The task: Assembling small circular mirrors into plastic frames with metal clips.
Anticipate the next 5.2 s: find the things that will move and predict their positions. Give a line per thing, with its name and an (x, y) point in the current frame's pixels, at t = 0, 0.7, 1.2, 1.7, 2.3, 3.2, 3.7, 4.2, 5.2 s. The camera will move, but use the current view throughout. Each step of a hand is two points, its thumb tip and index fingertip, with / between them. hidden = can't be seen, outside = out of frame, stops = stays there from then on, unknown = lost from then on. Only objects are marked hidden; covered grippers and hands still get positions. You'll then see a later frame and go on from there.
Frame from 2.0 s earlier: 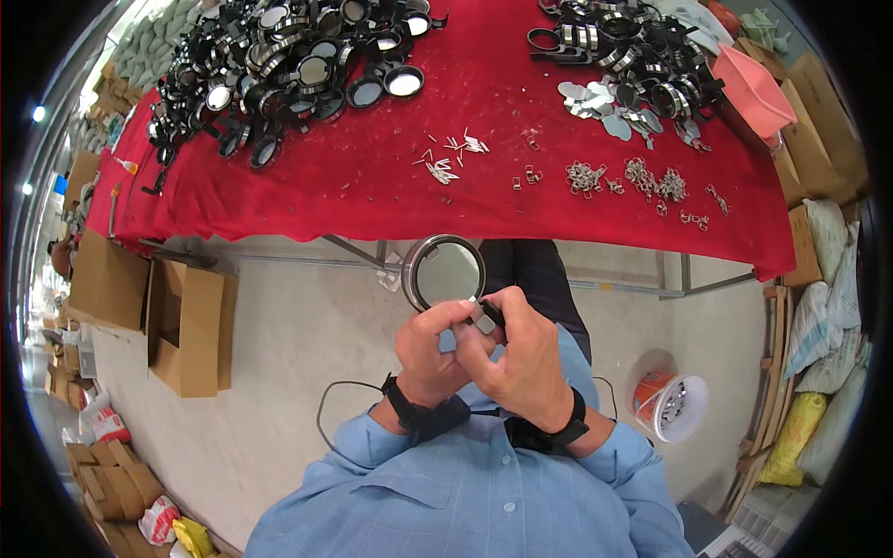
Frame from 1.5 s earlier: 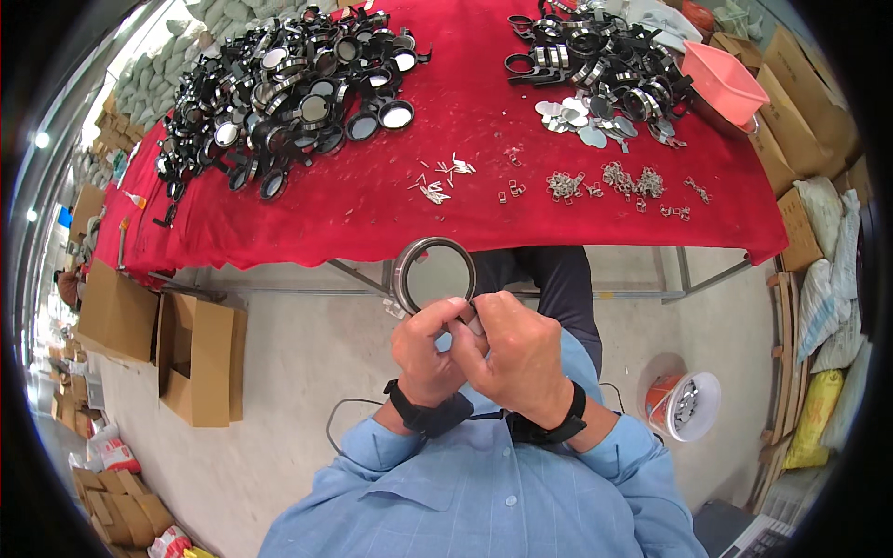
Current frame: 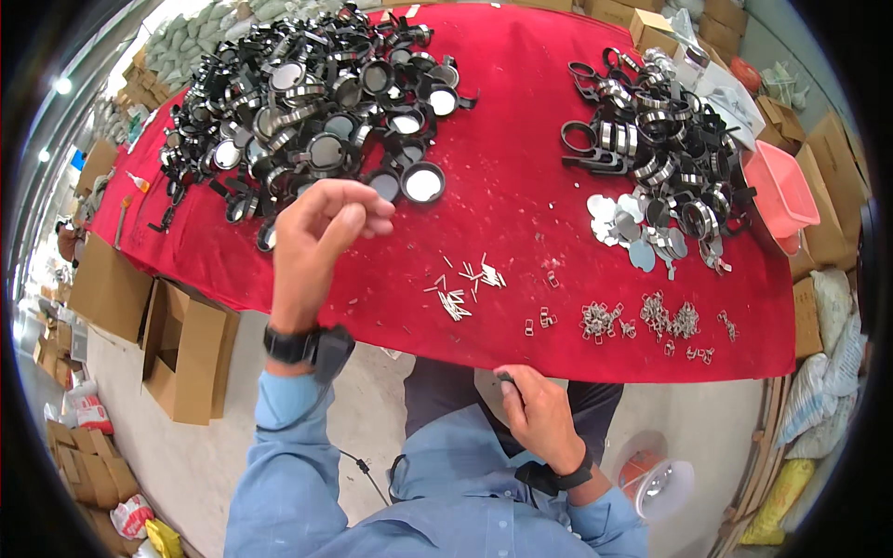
black and chrome ring frame with handle: (607, 137) (607, 137) (607, 137) (607, 137) (607, 137) (607, 137) (607, 137) (607, 137) (528, 183)
small black hand tool: (508, 381) (516, 348) (505, 348) (505, 351) (508, 348) (505, 343) (514, 340) (649, 260) hidden
left hand: (348, 209)/(365, 194) (358, 406)/(430, 359) (500, 431)/(548, 403) (564, 453)/(601, 428) (603, 471)/(630, 453) (654, 498)/(666, 492) (650, 486)/(665, 482) (455, 304)/(461, 299) (427, 295)/(435, 292)
right hand: (506, 386)/(503, 371) (516, 363)/(517, 344) (508, 357)/(508, 337) (508, 356)/(508, 337) (509, 357)/(510, 338) (508, 356)/(508, 337) (510, 351)/(512, 331) (626, 257)/(625, 244) (552, 249)/(553, 244)

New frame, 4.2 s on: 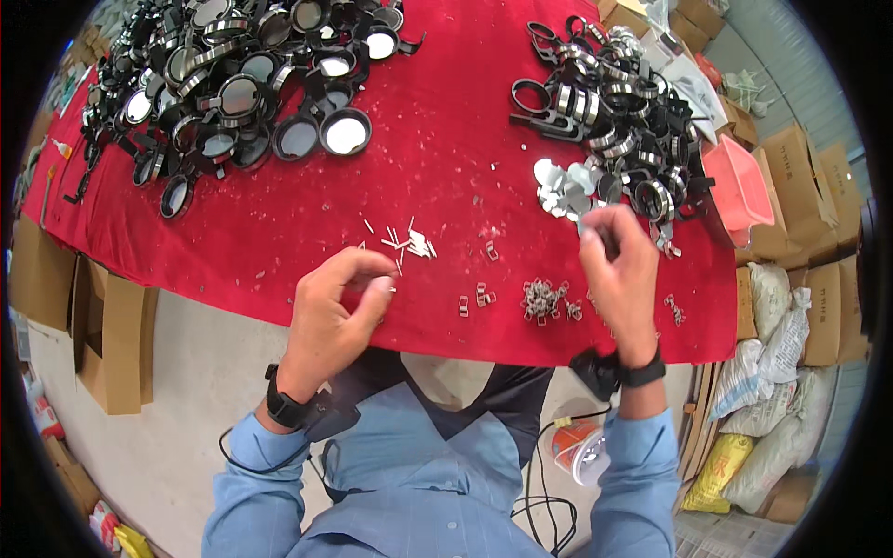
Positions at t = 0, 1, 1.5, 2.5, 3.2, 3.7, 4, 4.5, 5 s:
black and chrome ring frame with handle: (564, 99) (500, 148) (346, 254) (406, 319) (425, 352) (440, 372) (462, 384) (456, 379) (460, 367)
round mirror disc with tab: hidden hidden hidden (475, 278) (434, 340) (439, 361) (457, 375) (451, 372) (457, 361)
small black hand tool: (608, 243) hidden hidden (545, 335) (474, 411) (506, 394) (511, 380) (511, 381) (509, 366)
left hand: (383, 283)/(390, 276) (350, 270)/(359, 266) (380, 279)/(384, 250) (416, 351)/(434, 316) (434, 367)/(442, 346) (427, 390)/(445, 360) (439, 394)/(460, 361) (437, 383)/(457, 364) (444, 402)/(431, 341)
right hand: (584, 237)/(583, 222) (500, 221)/(502, 215) (471, 288)/(472, 274) (514, 315)/(518, 302) (455, 388)/(459, 382) (476, 384)/(486, 352) (487, 379)/(471, 345) (483, 377)/(472, 342) (488, 354)/(472, 334)

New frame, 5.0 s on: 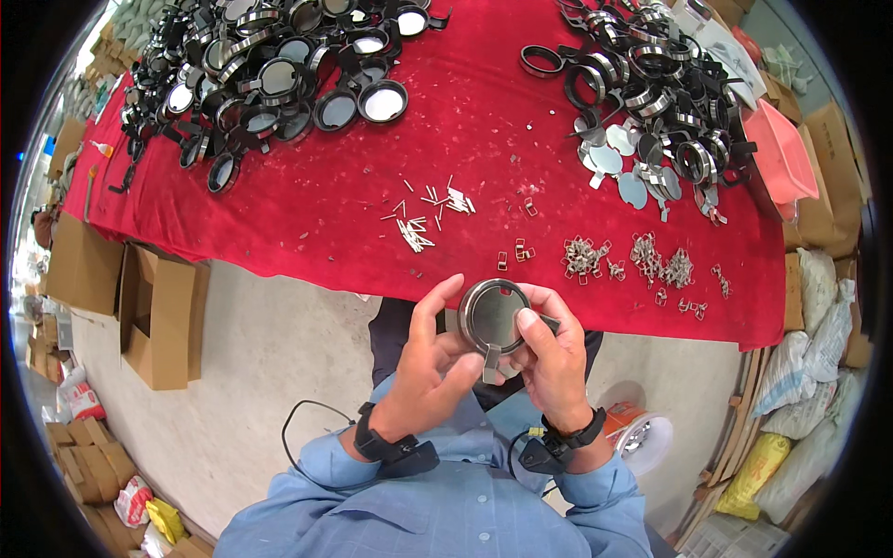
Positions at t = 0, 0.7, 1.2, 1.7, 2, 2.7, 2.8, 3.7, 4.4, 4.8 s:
black and chrome ring frame with handle: (494, 317) (440, 312) (442, 318) (448, 325) (451, 333) (429, 336) stops
round mirror disc with tab: (495, 317) (442, 308) (444, 312) (452, 317) hidden hidden hidden hidden (427, 325) (436, 325)
small black hand tool: (548, 324) (556, 215) (556, 222) (521, 343) (507, 358) (462, 242) (458, 242) (461, 254) (499, 340) (491, 359)
small wire spring clip: (530, 208) hidden hidden (464, 329) (459, 339) (439, 338) (438, 338) (437, 341) hidden hidden
small metal hinge pin: hidden hidden hidden hidden hidden hidden hidden hidden (453, 333) (442, 353)
left hand: (477, 355)/(469, 294) (431, 348)/(435, 323) (429, 343)/(437, 321) (435, 332)/(443, 316) (448, 342)/(456, 325) (416, 339)/(429, 326) (415, 338)/(426, 326) (413, 340)/(424, 329) (420, 350)/(419, 328) (422, 349)/(421, 330)
right hand: (526, 310)/(512, 291) (549, 211)/(543, 198) (538, 216)/(553, 212) (489, 332)/(489, 321) (477, 345)/(477, 333) (447, 243)/(458, 234) (446, 242)/(455, 235) (458, 252)/(467, 245) (472, 337)/(473, 304) (464, 358)/(461, 319)

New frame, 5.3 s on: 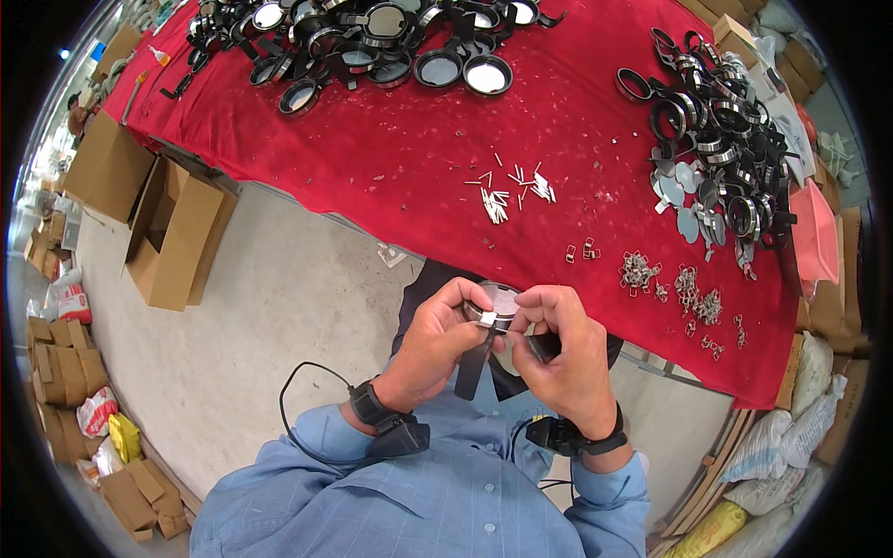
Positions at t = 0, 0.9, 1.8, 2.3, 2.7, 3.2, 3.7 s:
black and chrome ring frame with handle: (493, 307) (482, 283) (509, 295) (501, 294) (485, 295) hidden hidden
round mirror disc with tab: (500, 301) (483, 284) (512, 297) (504, 298) (489, 298) hidden hidden
small black hand tool: (544, 346) (535, 347) (541, 352) (558, 341) (529, 333) (531, 326) (604, 311)
left hand: (484, 322)/(486, 303) (495, 351)/(484, 319) (536, 354)/(532, 328) (540, 342)/(540, 317) (510, 345)/(514, 309) (476, 46)/outside (393, 370)/(396, 361)
right hand: (518, 341)/(526, 297) (494, 355)/(530, 320) (514, 349)/(537, 335) (525, 339)/(551, 302) (508, 340)/(529, 319) (511, 322)/(522, 313) (599, 308)/(606, 297)

